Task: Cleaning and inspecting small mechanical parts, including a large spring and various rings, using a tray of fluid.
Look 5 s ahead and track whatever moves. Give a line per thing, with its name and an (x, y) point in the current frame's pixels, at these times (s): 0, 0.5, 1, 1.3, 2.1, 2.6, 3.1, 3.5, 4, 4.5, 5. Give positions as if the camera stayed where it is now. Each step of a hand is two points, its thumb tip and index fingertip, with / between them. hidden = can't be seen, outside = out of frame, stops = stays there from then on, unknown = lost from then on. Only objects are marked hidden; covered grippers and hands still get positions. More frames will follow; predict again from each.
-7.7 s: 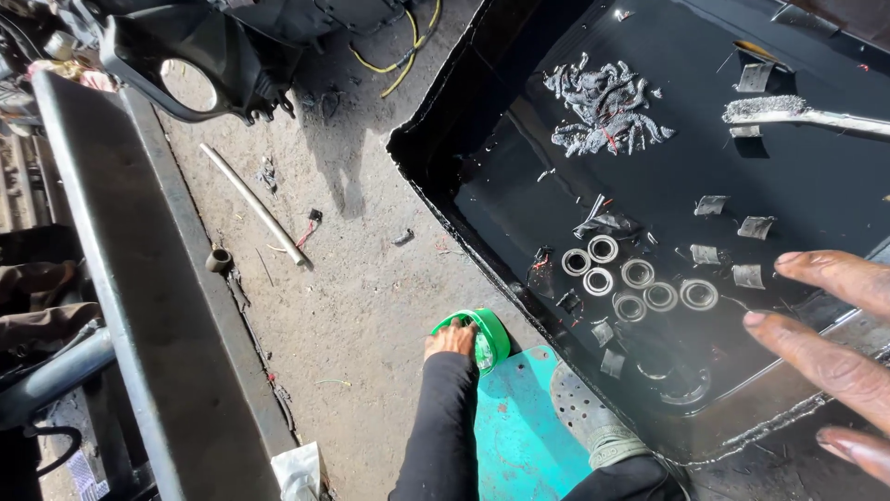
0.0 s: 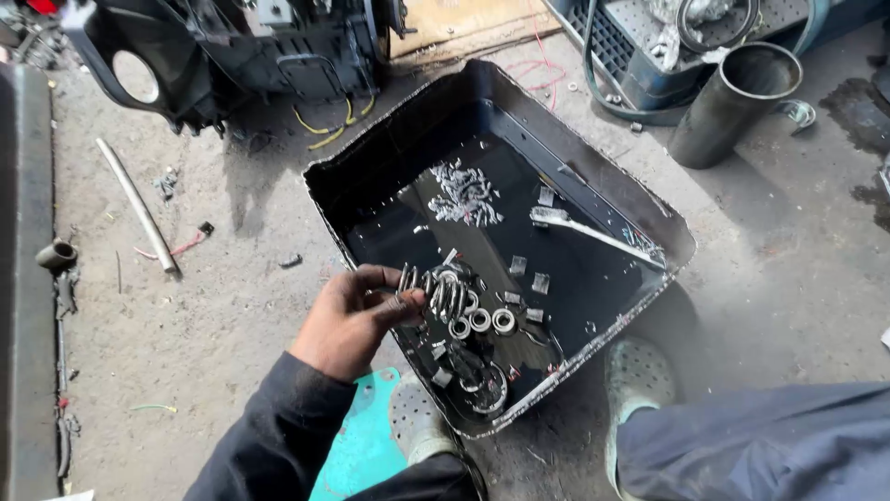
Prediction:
large metal coil spring: (435, 291) (437, 278) (329, 282) (261, 274) (288, 282) (319, 306) (342, 279) (378, 219) (387, 254) (458, 314) (505, 352)
dark sandpaper sheet: hidden hidden hidden hidden hidden hidden (546, 149) (546, 190) (525, 225) (597, 244) (604, 203)
left hand: (414, 300)/(407, 283) (413, 288)/(406, 272) (324, 293)/(309, 287) (254, 295)/(238, 277) (288, 309)/(269, 289) (308, 304)/(294, 305) (322, 280)/(309, 283) (350, 212)/(354, 210) (382, 242)/(370, 243) (510, 345)/(503, 332) (512, 363)/(506, 355)

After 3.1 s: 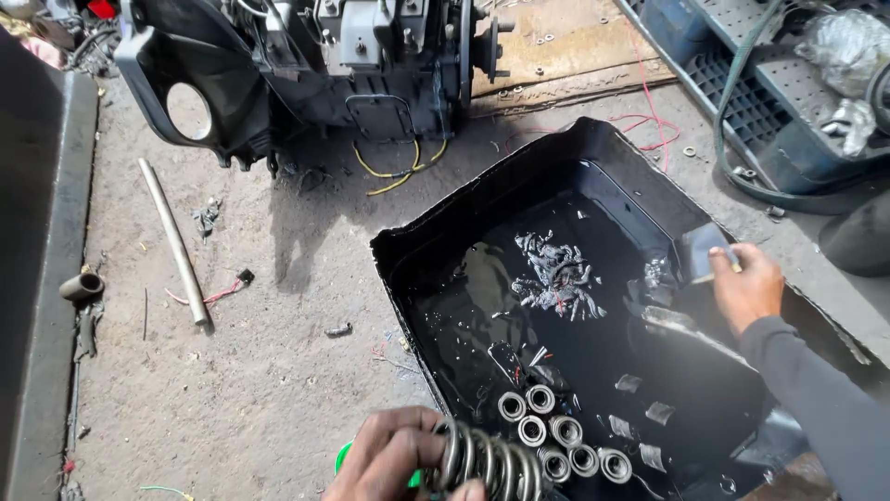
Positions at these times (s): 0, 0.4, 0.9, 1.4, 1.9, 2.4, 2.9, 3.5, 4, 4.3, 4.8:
large metal coil spring: (489, 465) (589, 432) (557, 439) (605, 485) outside outside outside outside outside outside outside
dark sandpaper sheet: (705, 253) (735, 329) (745, 408) (781, 396) (864, 390) outside outside outside outside outside outside
left hand: (465, 465)/(442, 458) (554, 423)/(543, 400) (558, 428)/(528, 410) outside/(642, 496) outside outside/(614, 488) outside/(631, 481) outside/(714, 480) outside outside outside
right hand: (713, 253)/(719, 256) (767, 320)/(755, 316) (800, 382)/(725, 366) (769, 407)/(774, 386) (849, 395)/(833, 366) (889, 408)/(874, 343) outside/(884, 390) outside outside outside outside

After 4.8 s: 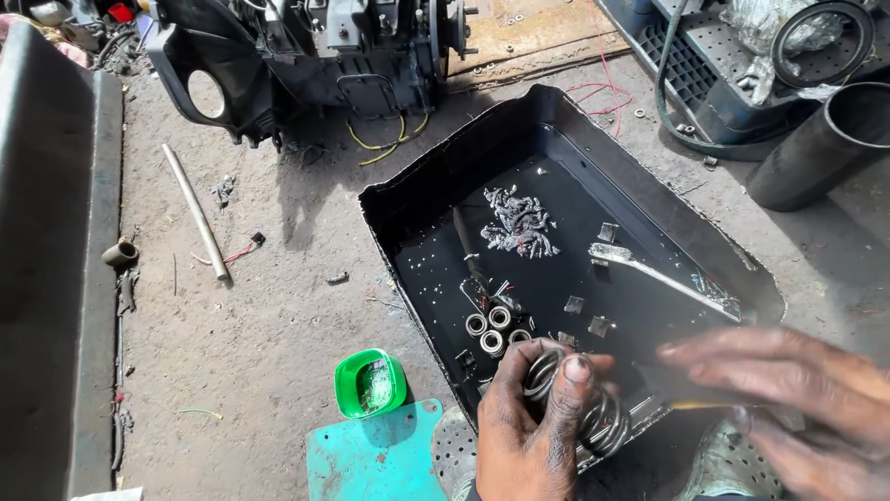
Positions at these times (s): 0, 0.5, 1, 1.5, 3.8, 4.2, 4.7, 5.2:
large metal coil spring: (578, 404) (580, 407) (592, 433) (597, 435) hidden (573, 419) (574, 425) (601, 441)
dark sandpaper sheet: (691, 387) (674, 405) (656, 424) (671, 389) hidden (625, 416) (634, 427) (636, 426)
left hand: (580, 357)/(574, 353) (613, 377)/(588, 385) (598, 377)/(577, 392) (585, 373)/(579, 395) (557, 351)/(544, 355) (556, 385)/(547, 390) (561, 370)/(564, 394) (581, 402)/(587, 401)
right hand: (729, 413)/(695, 374) (666, 468)/(649, 432) (672, 464)/(656, 431) (721, 424)/(672, 381) (663, 352)/(648, 320) (651, 457)/(632, 408) (659, 469)/(616, 427) (667, 441)/(632, 409)

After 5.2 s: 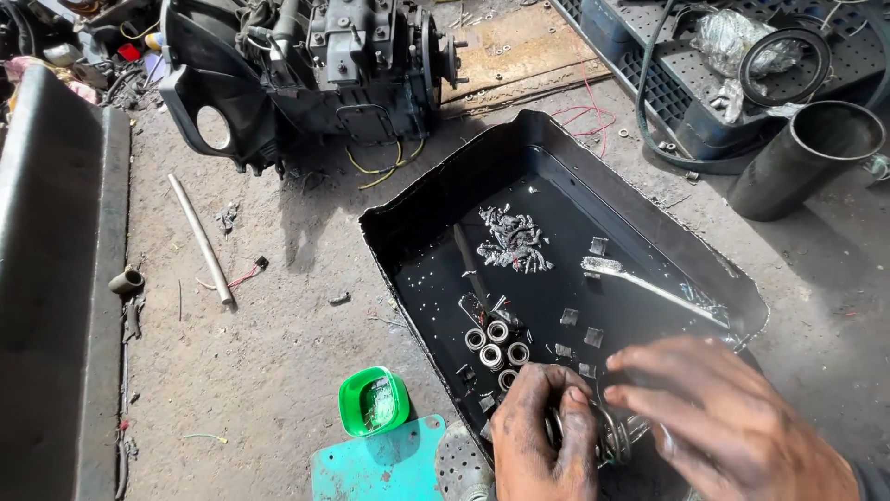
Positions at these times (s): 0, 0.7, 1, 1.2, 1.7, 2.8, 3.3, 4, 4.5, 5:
large metal coil spring: (591, 433) (582, 446) (588, 445) (585, 444) (581, 451) (590, 445) stops
dark sandpaper sheet: (624, 419) (627, 418) (642, 418) (653, 418) (661, 429) hidden hidden (665, 451) (666, 420) (660, 428)
left hand: (571, 397)/(577, 397) (559, 385)/(570, 384) (552, 390)/(566, 386) (551, 389)/(565, 388) (550, 393)/(562, 391) (545, 393)/(555, 388) stops
right hand: (655, 434)/(620, 404) (647, 461)/(619, 421) (660, 454)/(626, 418) (667, 453)/(626, 413) (658, 493)/(632, 434) (663, 491)/(630, 443) (654, 480)/(625, 435) (668, 493)/(634, 446) (660, 500)/(624, 452) outside/(626, 460)

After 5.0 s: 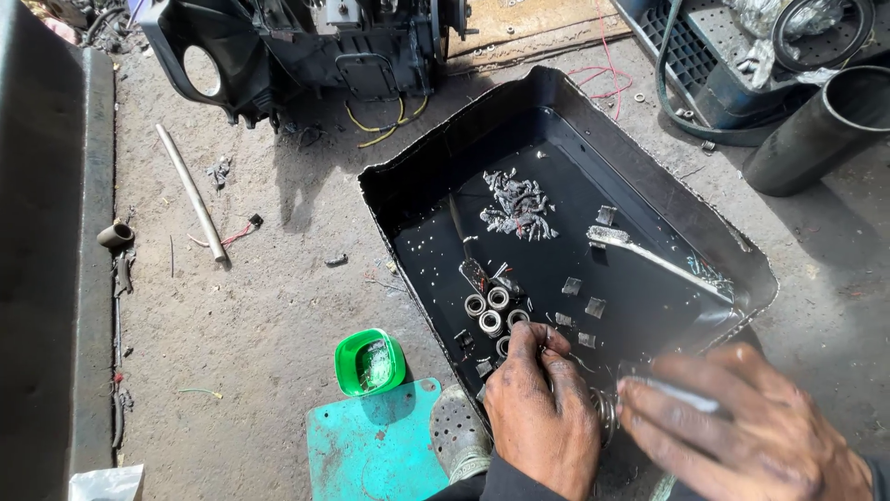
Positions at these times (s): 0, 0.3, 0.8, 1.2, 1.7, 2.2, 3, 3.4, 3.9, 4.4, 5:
large metal coil spring: (601, 412) (601, 415) (606, 418) (607, 418) (607, 416) (611, 421) (599, 417) (600, 402) (586, 401) (611, 390) (602, 391)
dark sandpaper sheet: (673, 397) (682, 391) (670, 407) hidden hidden hidden (633, 397) (626, 380) (623, 404) (677, 351) hidden
left hand: (549, 354)/(558, 350) (551, 356)/(561, 350) (558, 360)/(568, 355) (555, 357)/(569, 354) (556, 355)/(566, 354) (562, 358)/(570, 356) (568, 355)/(586, 350) (553, 328)/(590, 368) (548, 332)/(579, 364) (570, 327)/(601, 364) (603, 348)/(600, 362)
right hand: (665, 472)/(635, 427) (660, 464)/(633, 413) (665, 466)/(634, 432) (672, 433)/(648, 396) (662, 469)/(638, 430) (657, 422)/(633, 392) (670, 432)/(636, 386) (657, 433)/(620, 383) (652, 448)/(620, 389) (712, 346)/(696, 320) (645, 309)/(649, 289)

